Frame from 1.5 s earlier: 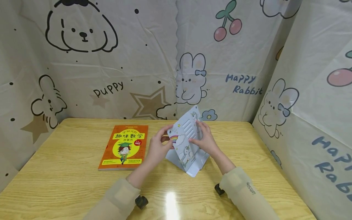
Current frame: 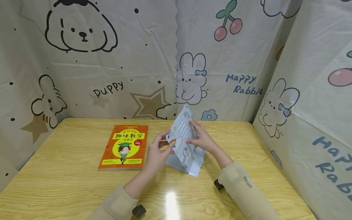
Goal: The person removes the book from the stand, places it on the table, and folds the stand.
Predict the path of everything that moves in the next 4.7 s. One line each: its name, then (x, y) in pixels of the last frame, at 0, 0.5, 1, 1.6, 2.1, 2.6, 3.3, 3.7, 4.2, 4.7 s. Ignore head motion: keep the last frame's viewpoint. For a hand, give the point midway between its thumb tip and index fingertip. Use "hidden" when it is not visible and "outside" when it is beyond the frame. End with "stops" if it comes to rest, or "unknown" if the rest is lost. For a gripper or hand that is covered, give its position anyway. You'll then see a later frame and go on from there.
pale blue unicorn folding book stand: (185, 142) (185, 142) (184, 142) (183, 141) (183, 142) (182, 142) (182, 141) (180, 141) stops
right hand: (187, 130) (186, 130) (185, 130) (185, 131) (184, 141) (181, 146) stops

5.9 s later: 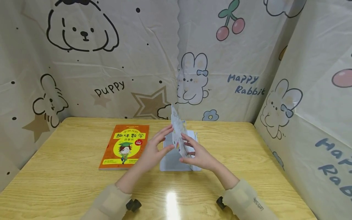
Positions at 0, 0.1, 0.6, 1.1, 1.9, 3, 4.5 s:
pale blue unicorn folding book stand: (179, 141) (180, 141) (183, 142) (185, 144) (187, 144) stops
left hand: (174, 136) (176, 136) (184, 134) (188, 133) (178, 132) (173, 143) (174, 147)
right hand: (181, 145) (181, 144) (184, 143) (187, 141) (193, 141) (199, 142) (198, 141)

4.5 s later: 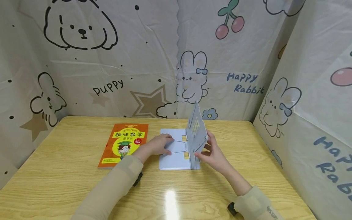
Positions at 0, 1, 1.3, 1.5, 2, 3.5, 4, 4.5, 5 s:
pale blue unicorn folding book stand: (188, 143) (186, 143) (184, 143) (182, 143) (180, 142) (178, 141) (178, 142) (178, 144) (177, 145)
left hand: (173, 146) (178, 125) (182, 119) (181, 117) (179, 118) (164, 124) (160, 127) (158, 132) (155, 138)
right hand: (198, 140) (194, 140) (190, 140) (186, 141) (183, 142) (195, 141) (195, 141) (198, 141) (200, 141)

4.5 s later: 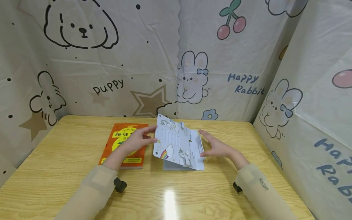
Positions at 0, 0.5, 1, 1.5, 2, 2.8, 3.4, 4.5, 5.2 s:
left hand: (158, 132) (156, 138) (154, 143) (154, 144) unknown

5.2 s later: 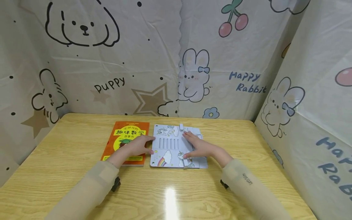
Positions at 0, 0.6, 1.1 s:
right hand: (183, 143) (180, 139) (180, 136)

